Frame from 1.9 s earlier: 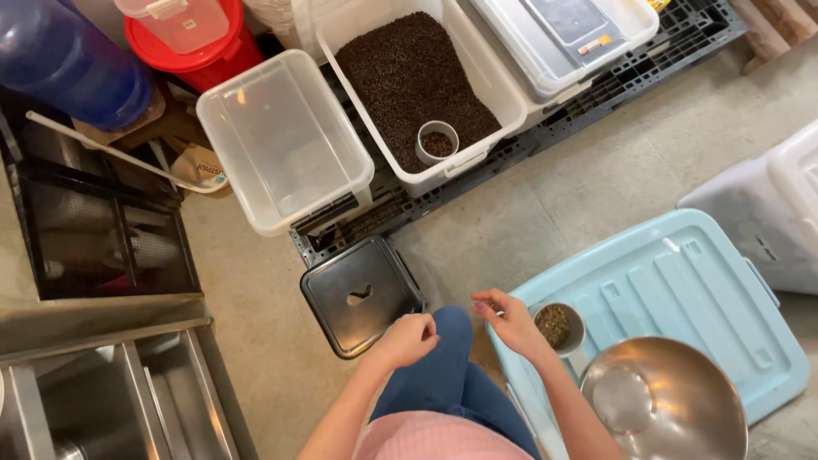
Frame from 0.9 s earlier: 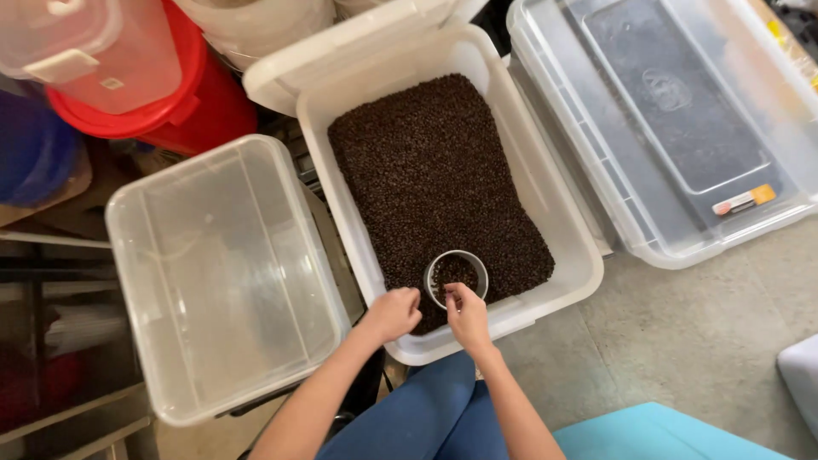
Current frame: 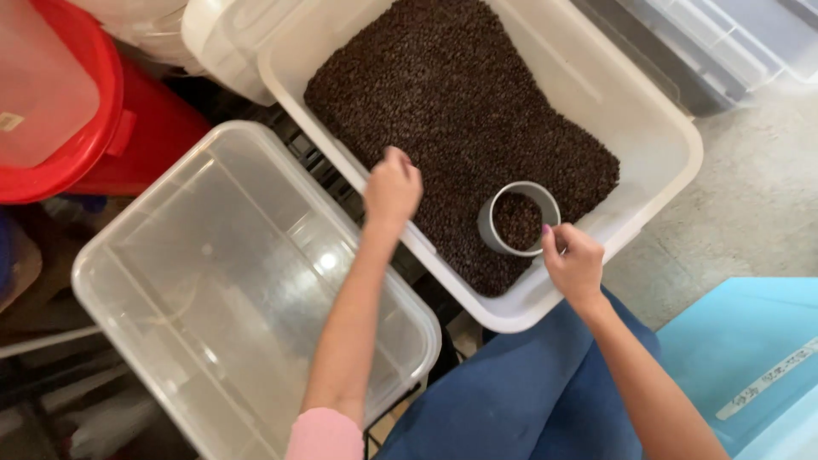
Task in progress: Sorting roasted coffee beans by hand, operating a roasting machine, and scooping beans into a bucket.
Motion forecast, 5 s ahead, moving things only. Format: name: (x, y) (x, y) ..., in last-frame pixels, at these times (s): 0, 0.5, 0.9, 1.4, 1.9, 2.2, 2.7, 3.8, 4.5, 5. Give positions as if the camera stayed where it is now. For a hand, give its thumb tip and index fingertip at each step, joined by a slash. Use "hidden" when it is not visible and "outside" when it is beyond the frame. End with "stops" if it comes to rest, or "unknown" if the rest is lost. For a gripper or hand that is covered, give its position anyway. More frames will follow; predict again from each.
small gray metal cup: (519, 218) (518, 216) (518, 216) (518, 216) (518, 216) (518, 216) (518, 216) (518, 216) (555, 189) (544, 188)
left hand: (409, 169)/(406, 168) (307, 113)/(281, 88) (322, 113)/(322, 99) (339, 114)/(340, 117) stops
right hand: (546, 228)/(547, 241) (560, 138)/(571, 140) (484, 123)/(483, 140) (519, 81)/(512, 79) (507, 127)/(520, 133) (492, 130)/(504, 135) (481, 133)/(492, 140) (470, 165)/(458, 159) (579, 162)/(567, 159) (563, 163)/(555, 158)

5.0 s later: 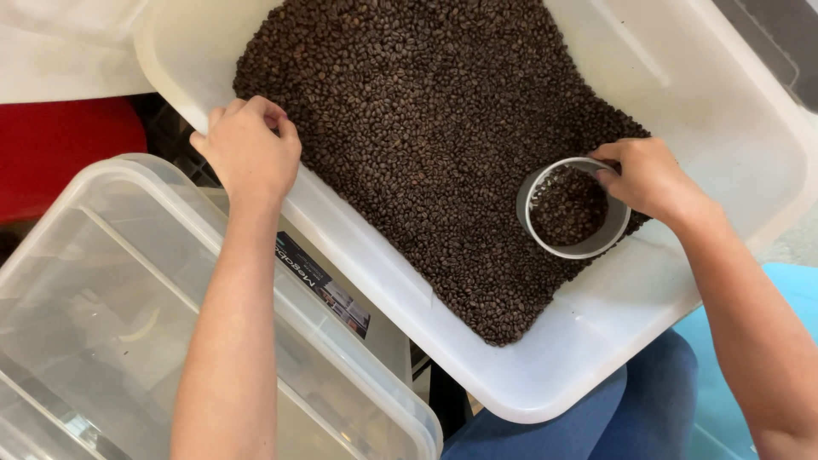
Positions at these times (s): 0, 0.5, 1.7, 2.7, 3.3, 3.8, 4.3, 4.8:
right hand: (602, 172)/(589, 161) (481, 104)/(469, 95) (495, 51)/(493, 48) (412, 126)/(393, 116) (391, 133)/(400, 150) (406, 136)/(381, 169) (413, 137)/(387, 168) (417, 137)/(391, 166)

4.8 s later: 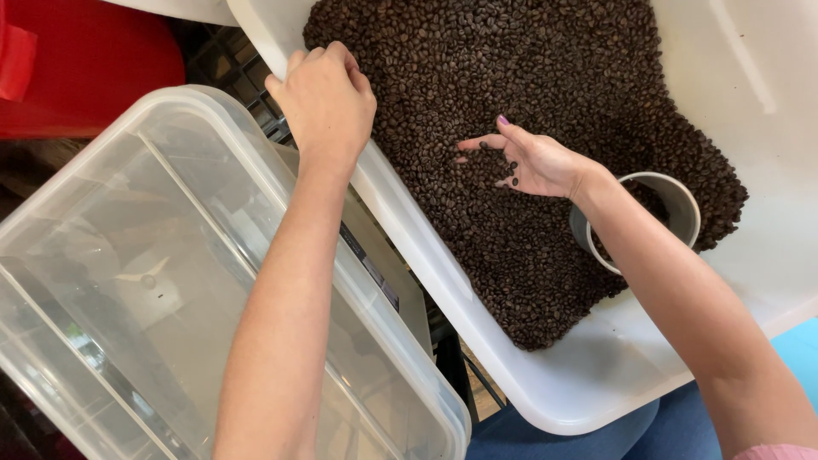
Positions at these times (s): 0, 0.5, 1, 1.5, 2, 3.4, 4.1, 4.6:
handful of roasted coffee beans: (487, 166) (495, 164) (497, 167) (498, 172) (514, 181) hidden hidden hidden
right hand: (498, 119)/(457, 145) (502, 146)/(467, 142) (499, 161)/(468, 145) (501, 164)/(472, 147) (522, 177)/(490, 140) (512, 165)/(506, 162) (497, 164)/(496, 160) (634, 209)/(651, 224)

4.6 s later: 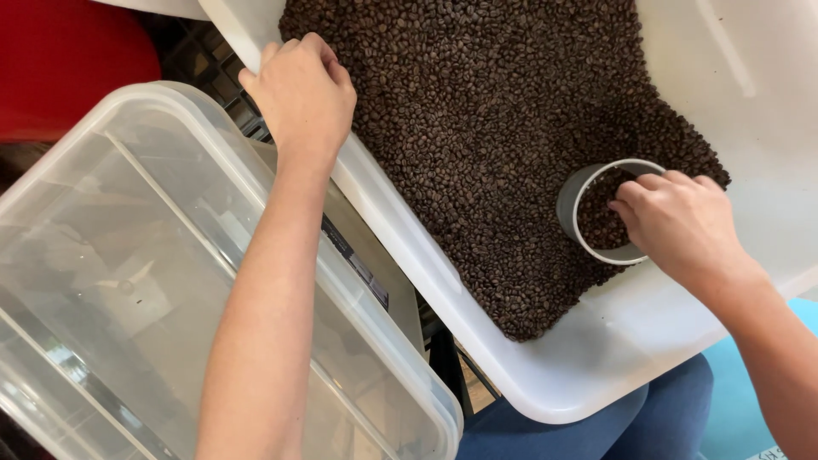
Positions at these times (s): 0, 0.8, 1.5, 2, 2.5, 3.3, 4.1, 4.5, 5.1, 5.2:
left hand: (321, 69)/(332, 74) (322, 68)/(333, 76) (324, 71)/(334, 77) (361, 74)/(358, 52) (441, 147)/(460, 142) (455, 150)/(455, 144) (518, 171)/(522, 168) (575, 181)/(570, 171) (556, 176)/(548, 183) (506, 185)/(504, 187)
right hand: (618, 198)/(635, 212) (457, 118)/(457, 105) (498, 276)/(497, 263) (539, 276)/(531, 244) (545, 268)/(541, 248) (548, 272)/(543, 251) (561, 247)/(557, 227) (599, 210)/(591, 204) (615, 212)/(602, 204) (594, 231)/(573, 223)

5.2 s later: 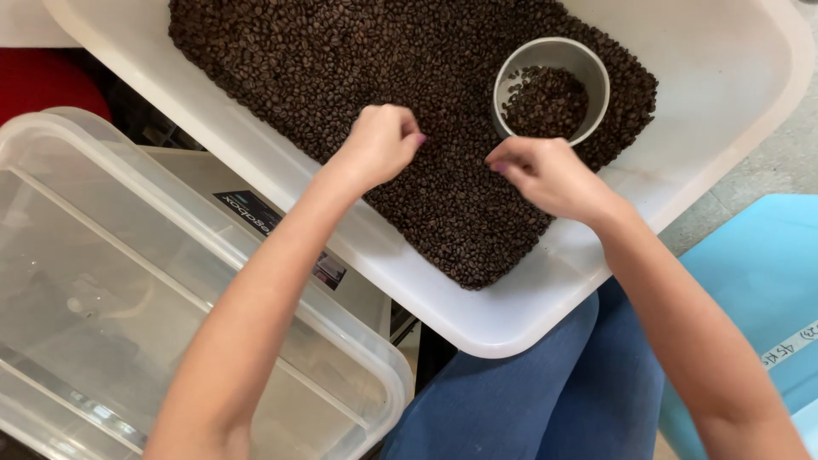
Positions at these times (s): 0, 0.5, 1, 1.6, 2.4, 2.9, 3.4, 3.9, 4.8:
handful of roasted coffee beans: hidden hidden hidden hidden (456, 216) (449, 216) (454, 199) (461, 193) (468, 186)
left hand: (417, 137)/(419, 141) (362, 148)/(366, 147) (365, 151)/(366, 148) (365, 145)/(350, 151) (372, 160)/(356, 170) (371, 164)/(355, 173) (418, 208)/(425, 201) (438, 216)/(442, 203) (459, 207)/(450, 206)
right hand: (505, 164)/(486, 160) (495, 209)/(472, 208) (496, 201)/(484, 205) (434, 189)/(438, 188) (428, 179)/(443, 193) (423, 173)/(413, 219) (435, 148)/(431, 185) (438, 139)/(432, 174) (442, 130)/(430, 166)

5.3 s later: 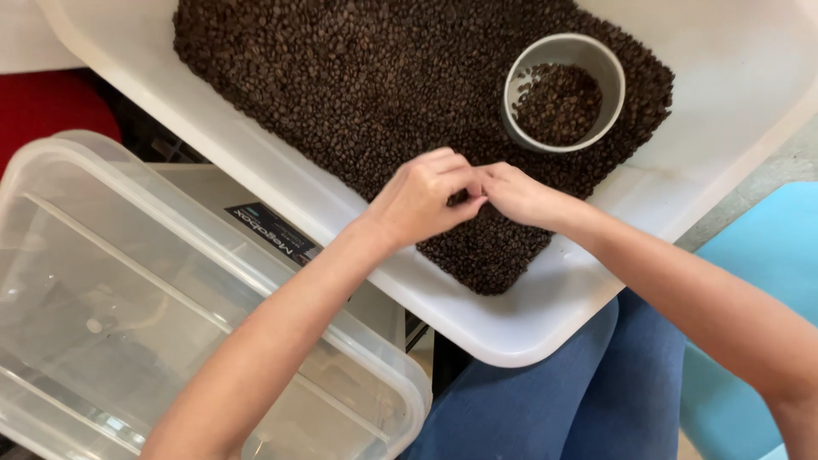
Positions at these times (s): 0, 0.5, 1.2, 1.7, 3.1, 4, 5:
left hand: (484, 193)/(478, 195) (549, 112)/(531, 121) (388, 169)/(412, 156) (393, 182)/(402, 188) (441, 174)/(446, 173) (435, 150)/(437, 149) (436, 134)/(442, 139)
right hand: (471, 170)/(469, 203) (486, 202)/(480, 206) (441, 155)/(459, 152) (427, 159)/(433, 168) (435, 141)/(431, 176) (442, 149)/(422, 186) (533, 198)/(505, 191)

